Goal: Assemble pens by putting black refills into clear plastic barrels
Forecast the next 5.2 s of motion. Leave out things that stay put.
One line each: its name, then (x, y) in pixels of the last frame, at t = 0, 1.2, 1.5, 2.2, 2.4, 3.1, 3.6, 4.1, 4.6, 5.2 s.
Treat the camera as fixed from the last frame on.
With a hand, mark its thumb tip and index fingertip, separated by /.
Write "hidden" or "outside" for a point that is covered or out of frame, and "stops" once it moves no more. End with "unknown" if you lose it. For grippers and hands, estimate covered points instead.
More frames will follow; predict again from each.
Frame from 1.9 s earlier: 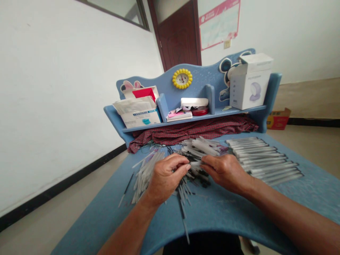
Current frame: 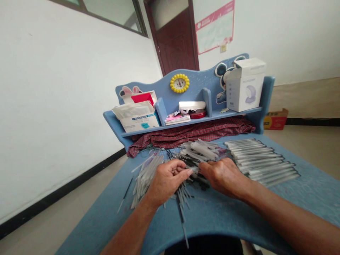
clear plastic pen barrel: (196, 170) (196, 170) (196, 170) (196, 171) (196, 171) (200, 170) (202, 164) (209, 156) (208, 157) (205, 172)
small black pen end plug: hidden hidden hidden hidden hidden hidden hidden hidden (230, 147) (205, 155)
clear pen cap: hidden hidden hidden hidden hidden hidden hidden (178, 167) (184, 168) (205, 189)
left hand: (190, 172)/(188, 172) (189, 170)/(186, 176) (191, 173)/(188, 169) (190, 175)/(188, 179) (190, 177)/(190, 178) (165, 198)/(172, 200) (169, 187)/(171, 189) (178, 167)/(177, 164) (184, 170)/(182, 167) (205, 197)/(206, 201)
right hand: (205, 170)/(206, 173) (206, 171)/(206, 175) (207, 171)/(206, 175) (206, 172)/(207, 176) (204, 172)/(207, 176) (204, 171)/(208, 174) (204, 168)/(206, 170) (211, 153)/(210, 153) (205, 158)/(205, 158) (201, 178)/(207, 182)

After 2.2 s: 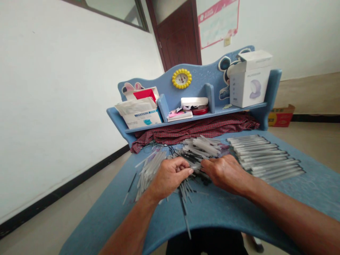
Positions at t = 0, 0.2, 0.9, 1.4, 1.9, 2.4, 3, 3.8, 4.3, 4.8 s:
clear plastic pen barrel: (198, 166) (197, 166) (202, 166) (204, 159) (211, 152) (210, 152) (206, 167) (203, 177) (205, 171) (206, 172)
small black pen end plug: hidden hidden hidden hidden hidden (232, 142) (206, 150) (200, 164) (205, 157) (205, 157)
clear pen cap: hidden hidden hidden hidden (180, 163) (186, 164) (207, 183) hidden hidden hidden
left hand: (192, 170)/(189, 174) (192, 172)/(191, 173) (167, 192)/(174, 194) (171, 181)/(173, 183) (180, 162)/(179, 159) (186, 165)/(184, 162) (206, 191)/(208, 195) (207, 199)/(212, 199) (207, 193)/(211, 192) (208, 194)/(212, 193)
right hand: (208, 168)/(209, 171) (206, 168)/(209, 171) (206, 167)/(210, 170) (205, 163)/(208, 165) (213, 148)/(212, 148) (207, 153)/(207, 153) (203, 173)/(208, 177) (205, 184)/(212, 187) (206, 177)/(209, 182) (206, 178)/(210, 183)

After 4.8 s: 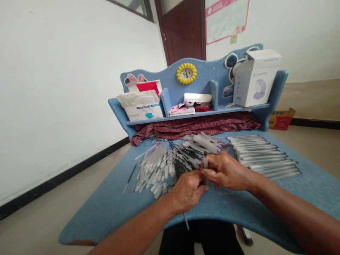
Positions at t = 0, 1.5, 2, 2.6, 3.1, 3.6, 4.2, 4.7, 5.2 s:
clear plastic pen barrel: (206, 167) (205, 158) (260, 153) (255, 159) hidden hidden hidden hidden hidden
black pen refill: (186, 220) (186, 220) (186, 220) (186, 220) (186, 220) (179, 213) (181, 216) (186, 216) hidden
small black pen end plug: (205, 153) (217, 137) hidden hidden hidden hidden hidden hidden hidden
left hand: (206, 189)/(210, 187) (198, 174)/(199, 174) (195, 172)/(196, 172) (184, 167)/(184, 171) (178, 169)/(178, 175) (172, 211)/(182, 212) (173, 214)/(183, 220) (179, 212)/(180, 219) (189, 220)/(184, 223)
right hand: (205, 172)/(209, 177) (209, 161)/(205, 163) (266, 156)/(262, 157) (259, 160)/(255, 160) (204, 180)/(206, 184) (211, 156)/(210, 160) (208, 152)/(207, 154) (192, 160)/(193, 162) (190, 161)/(193, 160)

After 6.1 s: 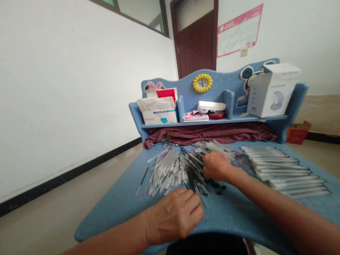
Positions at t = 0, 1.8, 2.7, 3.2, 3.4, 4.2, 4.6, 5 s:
clear plastic pen barrel: hidden (212, 144) (212, 147) (218, 138) (217, 138) (212, 149) (205, 151) (204, 152)
left hand: (199, 212)/(196, 215) (199, 163)/(201, 163) (204, 145)/(205, 146) (213, 178)/(215, 181) (218, 193)/(217, 194) (202, 152)/(201, 151) (196, 148)/(195, 147) (195, 150)/(197, 149)
right hand: (208, 168)/(206, 164) (212, 146)/(209, 155) (211, 149)/(209, 146) (220, 142)/(221, 143) (220, 143)/(221, 145) (214, 150)/(215, 153) (209, 155)/(212, 159) (208, 157)/(211, 160)

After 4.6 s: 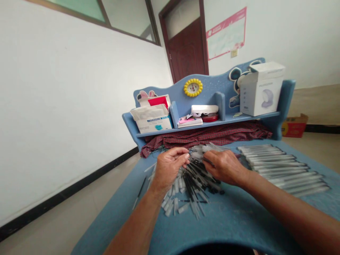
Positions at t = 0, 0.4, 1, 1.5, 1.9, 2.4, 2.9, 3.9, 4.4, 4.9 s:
clear plastic pen barrel: (200, 157) (199, 158) (198, 161) (197, 162) (197, 164) (196, 163) (196, 164) (196, 164) (200, 163) (211, 157)
left hand: (190, 156)/(189, 154) (189, 157)/(191, 156) (189, 159)/(190, 156) (190, 161)/(191, 157) (190, 159)/(189, 159) (190, 158)/(188, 159) (191, 158)/(191, 154) (190, 158)/(189, 159) (189, 155)/(189, 156) (183, 211)/(182, 214)
right hand: (205, 160)/(208, 164) (204, 162)/(207, 165) (204, 165)/(207, 168) (204, 167)/(207, 172) (203, 167)/(206, 172) (203, 167)/(206, 172) (203, 167)/(206, 172) (204, 171)/(207, 177) (204, 171)/(208, 174) (207, 158)/(212, 159)

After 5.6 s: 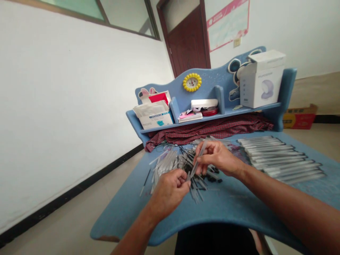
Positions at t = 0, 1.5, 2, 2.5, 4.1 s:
clear plastic pen barrel: (198, 160) (220, 163) (214, 166) (216, 165) (217, 159)
small black pen end plug: hidden (219, 148) (213, 155) (215, 154) (217, 143)
clear pen cap: (189, 178) (219, 181) hidden hidden (216, 176)
left hand: (189, 183)/(188, 186) (216, 184)/(221, 189) (214, 185)/(218, 189) (216, 187)/(220, 190) (212, 179)/(215, 184)
right hand: (195, 161)/(199, 157) (219, 174)/(222, 175) (215, 175)/(218, 179) (214, 175)/(219, 179) (214, 166)/(223, 172)

